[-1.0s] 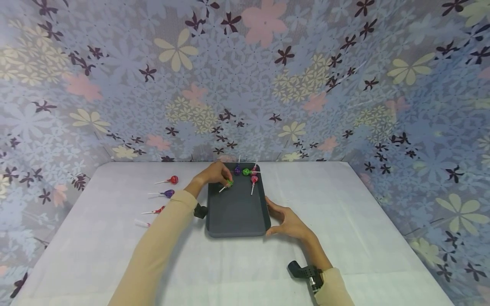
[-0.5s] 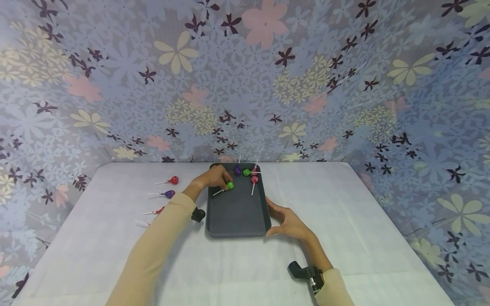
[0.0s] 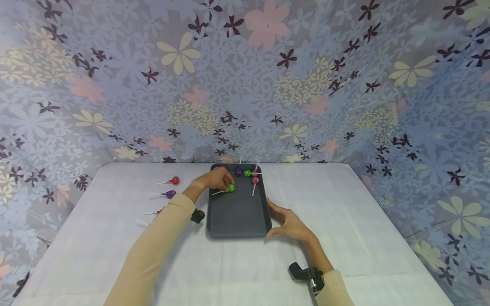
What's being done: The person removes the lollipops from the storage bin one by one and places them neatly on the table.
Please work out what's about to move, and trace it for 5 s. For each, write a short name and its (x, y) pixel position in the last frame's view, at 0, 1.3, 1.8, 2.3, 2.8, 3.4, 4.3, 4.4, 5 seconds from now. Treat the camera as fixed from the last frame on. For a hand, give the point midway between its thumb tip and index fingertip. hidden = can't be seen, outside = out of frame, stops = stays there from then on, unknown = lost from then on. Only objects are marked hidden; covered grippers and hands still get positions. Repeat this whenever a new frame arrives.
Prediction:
green lollipop: (231, 188) (227, 178) (216, 167) (201, 171) (203, 177) (201, 180) stops
left hand: (238, 187) (235, 177) (224, 168) (210, 171) (209, 177) (208, 180) stops

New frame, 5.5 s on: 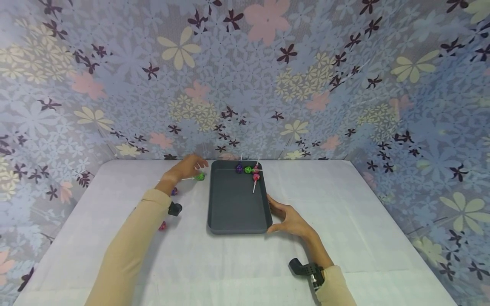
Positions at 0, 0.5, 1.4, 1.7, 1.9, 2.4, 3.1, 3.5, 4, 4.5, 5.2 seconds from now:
purple lollipop: (239, 169) (239, 169) (240, 169) (239, 171) (240, 174) (241, 174) (240, 175) (240, 172) (231, 174) (217, 176) (199, 185)
left hand: (212, 169) (233, 166) (245, 170) (242, 176) (242, 178) (247, 175) (246, 175) (247, 173) (240, 175) (224, 178) (206, 185)

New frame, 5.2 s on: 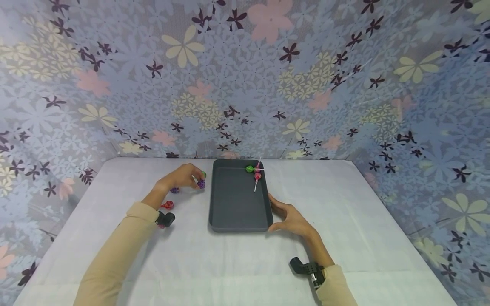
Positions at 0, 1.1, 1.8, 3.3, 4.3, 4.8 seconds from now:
left hand: (208, 184) (206, 189) (208, 184) (251, 174) (265, 177) (264, 179)

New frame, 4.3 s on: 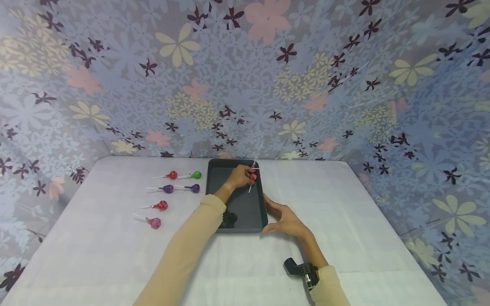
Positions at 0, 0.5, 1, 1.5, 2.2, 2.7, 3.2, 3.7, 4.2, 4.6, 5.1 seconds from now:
pink lollipop: (253, 177) (252, 179) (252, 180) (251, 178) (242, 177) (233, 180) (224, 182) (204, 188) (194, 198) (191, 203) (190, 203)
left hand: (261, 177) (260, 180) (258, 180) (257, 178) (250, 176) (241, 180) (231, 182) (210, 188) (199, 196) (196, 200) (196, 202)

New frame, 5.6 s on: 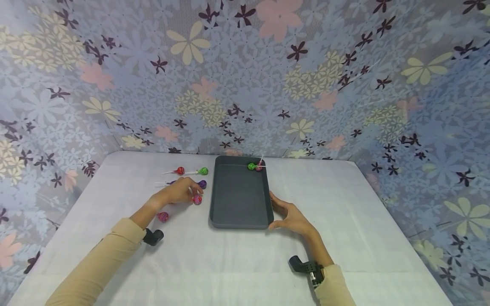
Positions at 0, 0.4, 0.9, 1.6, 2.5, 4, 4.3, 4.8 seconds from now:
green lollipop: (251, 167) (251, 167) (251, 167) (251, 167) (252, 167) (251, 176) (251, 178) (253, 180)
left hand: (203, 197) (206, 190) (229, 181) (256, 173) (259, 167) (257, 177) stops

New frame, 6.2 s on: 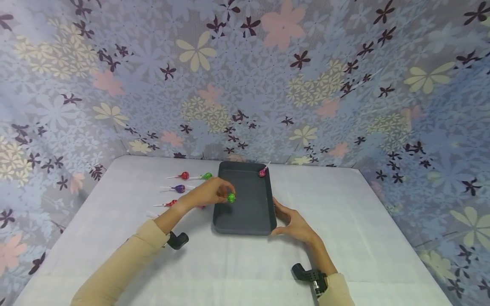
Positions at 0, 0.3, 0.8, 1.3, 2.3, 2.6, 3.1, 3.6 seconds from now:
green lollipop: (230, 197) (219, 200) (204, 208) (197, 218) (198, 222) stops
left hand: (237, 197) (226, 200) (210, 207) (203, 215) (204, 219) (207, 219) (213, 211) (238, 195)

